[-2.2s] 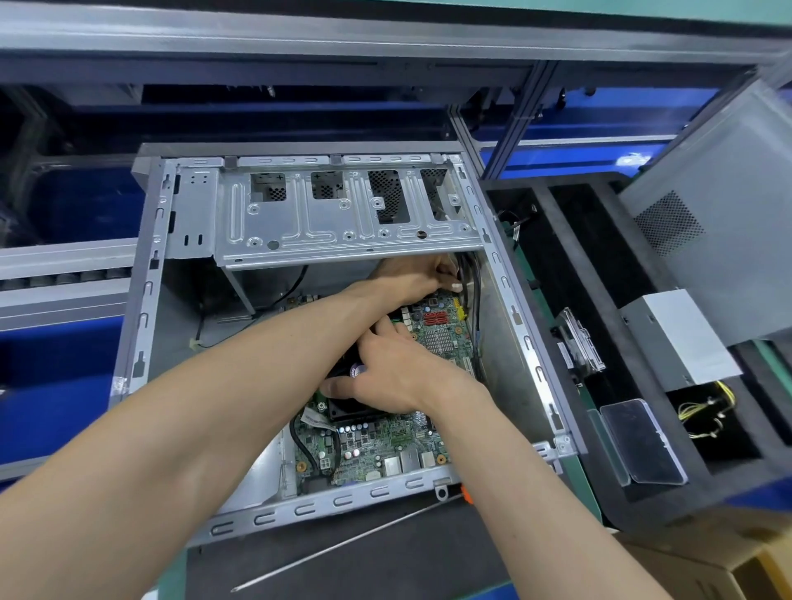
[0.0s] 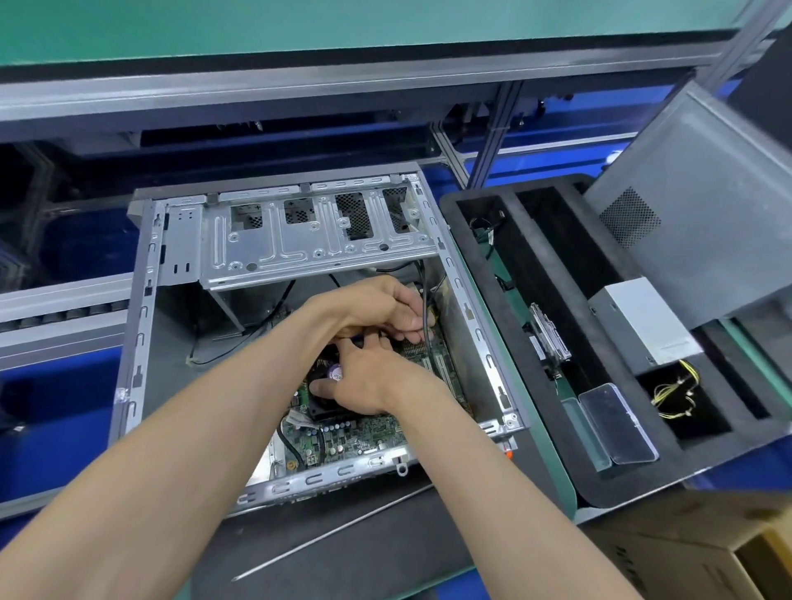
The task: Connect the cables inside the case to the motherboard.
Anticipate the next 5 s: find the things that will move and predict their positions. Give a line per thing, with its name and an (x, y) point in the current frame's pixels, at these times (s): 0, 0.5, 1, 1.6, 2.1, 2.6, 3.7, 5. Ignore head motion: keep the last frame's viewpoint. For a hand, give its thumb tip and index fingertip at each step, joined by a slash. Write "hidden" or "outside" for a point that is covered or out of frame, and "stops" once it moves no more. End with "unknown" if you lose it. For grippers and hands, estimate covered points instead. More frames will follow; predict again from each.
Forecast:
black cable with green connector: (418, 315) (416, 316) (410, 313) (403, 300) (404, 295) (420, 305) (416, 310) (388, 281)
left hand: (409, 327)/(418, 326) (398, 318)/(391, 323) (396, 316)/(401, 320) (391, 306)/(396, 301) (395, 308)/(402, 302) (416, 312)/(422, 314) (405, 318)/(415, 314) (346, 293)/(355, 290)
right hand: (312, 381)/(338, 325) (313, 382)/(332, 317) (313, 382)/(333, 321) (314, 381)/(336, 327) (311, 381)/(336, 330) (318, 375)/(355, 339) (317, 378)/(348, 347) (358, 335)/(386, 321)

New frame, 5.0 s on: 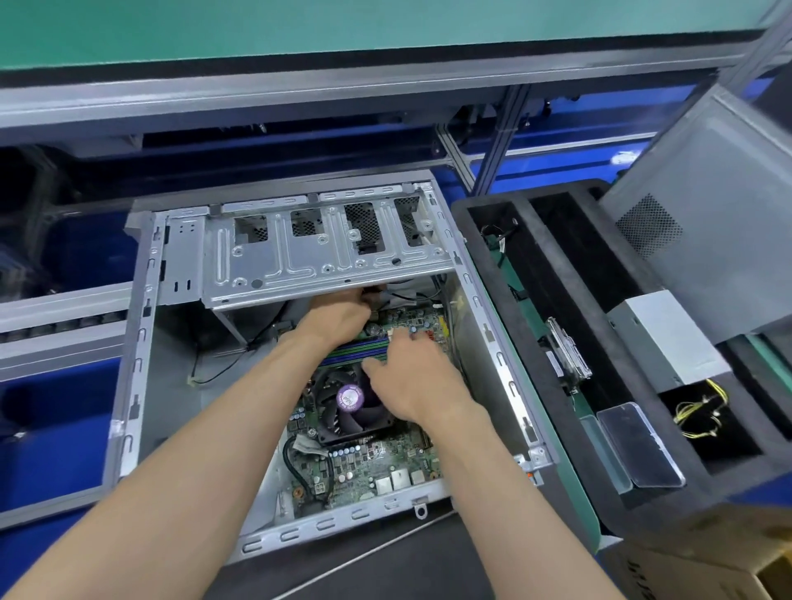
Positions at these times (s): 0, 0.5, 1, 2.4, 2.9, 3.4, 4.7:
black cable with green connector: (398, 294) (395, 293) (391, 291) (427, 297) (424, 295) (389, 297) (420, 324)
right hand: (369, 355)/(397, 338) (427, 349)/(451, 308) (407, 369)/(400, 368) (429, 340)/(432, 356) (433, 336)/(432, 342) (417, 329)/(423, 284) (420, 322)/(414, 333)

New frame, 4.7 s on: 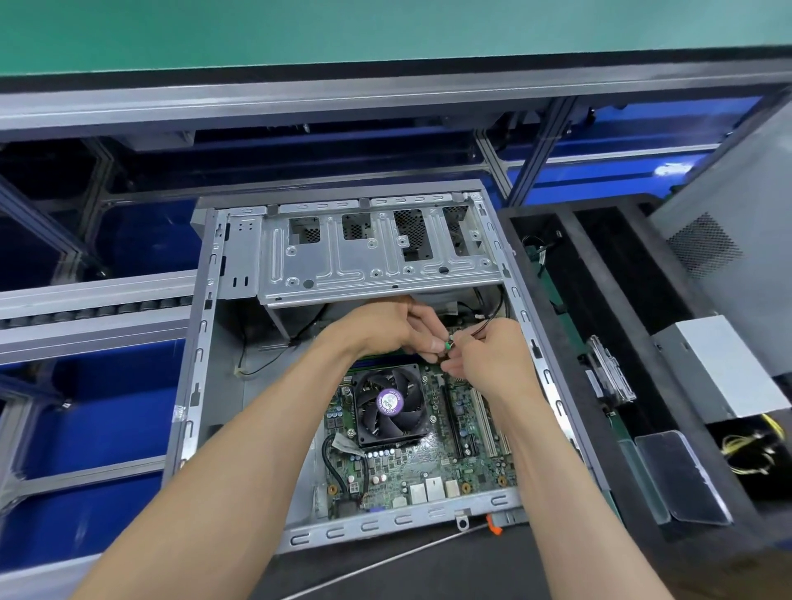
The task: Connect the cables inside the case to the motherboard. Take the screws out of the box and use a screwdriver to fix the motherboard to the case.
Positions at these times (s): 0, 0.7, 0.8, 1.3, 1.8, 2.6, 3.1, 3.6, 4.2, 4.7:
black cable with green connector: (464, 334) (420, 310) (423, 309) (443, 312) (447, 307) (440, 311) (436, 312) (436, 312) (436, 312) hidden
left hand: (439, 350)/(441, 343) (370, 296)/(379, 314) (378, 294)/(383, 301) (429, 312)/(433, 304) (439, 298)/(422, 318) (405, 306)/(406, 312) (415, 332)/(410, 323) (388, 355)/(390, 340) (418, 373)/(421, 361) (638, 382)/(638, 369)
right hand: (463, 333)/(456, 343) (448, 368)/(463, 381) (449, 368)/(462, 379) (435, 366)/(464, 346) (428, 357)/(443, 339) (432, 362)/(449, 344) (428, 358)/(419, 343) (425, 354)/(413, 353) (443, 371)/(424, 356) (658, 390)/(643, 386)

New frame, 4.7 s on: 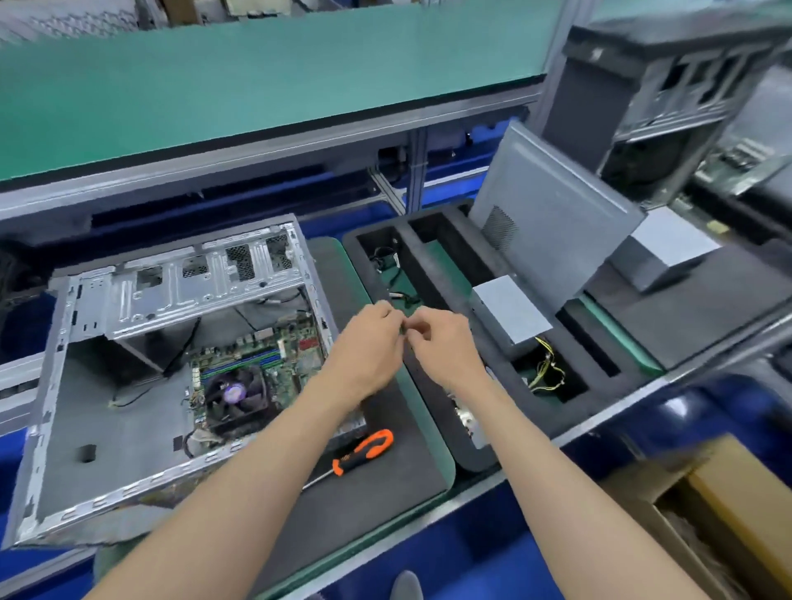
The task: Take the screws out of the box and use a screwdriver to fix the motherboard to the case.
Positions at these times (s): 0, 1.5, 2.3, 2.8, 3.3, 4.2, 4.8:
clear plastic screw box: (473, 421) (472, 405) (480, 400) (491, 383) (504, 349) (378, 261) (229, 296)
left hand: (395, 329)/(402, 322) (443, 372)/(445, 381) (441, 375)/(451, 375) (441, 370)/(448, 364) (441, 356)/(448, 375) (320, 282)/(339, 287) (184, 322)/(184, 300)
right hand: (414, 332)/(405, 333) (479, 387)/(478, 381) (511, 389)/(505, 383) (525, 349)/(522, 353) (550, 305)/(540, 307) (379, 253)/(369, 268) (245, 295)/(221, 308)

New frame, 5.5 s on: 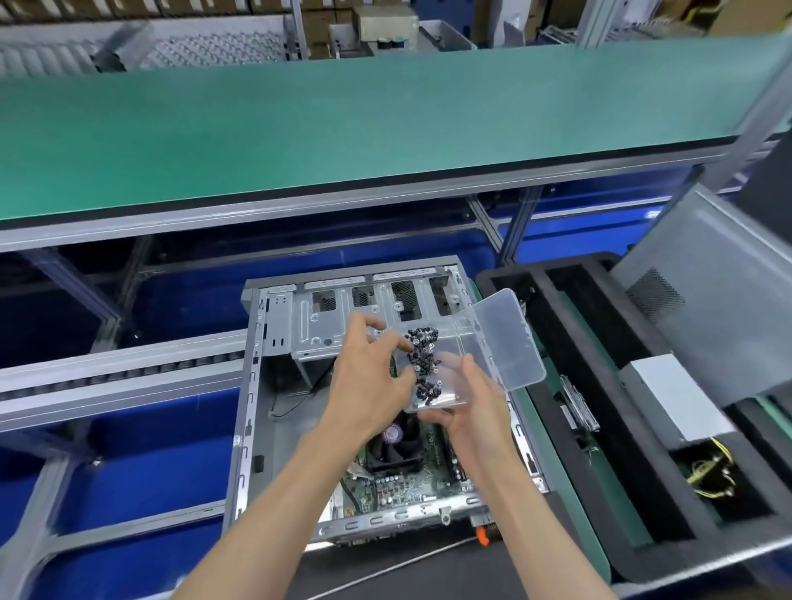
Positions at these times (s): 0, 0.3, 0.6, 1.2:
clear plastic screw box: (468, 354) (476, 347) stops
left hand: (412, 363)/(410, 349) (416, 349)/(423, 337) (418, 330)/(417, 322) (417, 340)/(423, 328)
right hand: (460, 352)/(431, 356) (470, 348)/(444, 347) (475, 344)/(450, 343) (475, 343)/(449, 341)

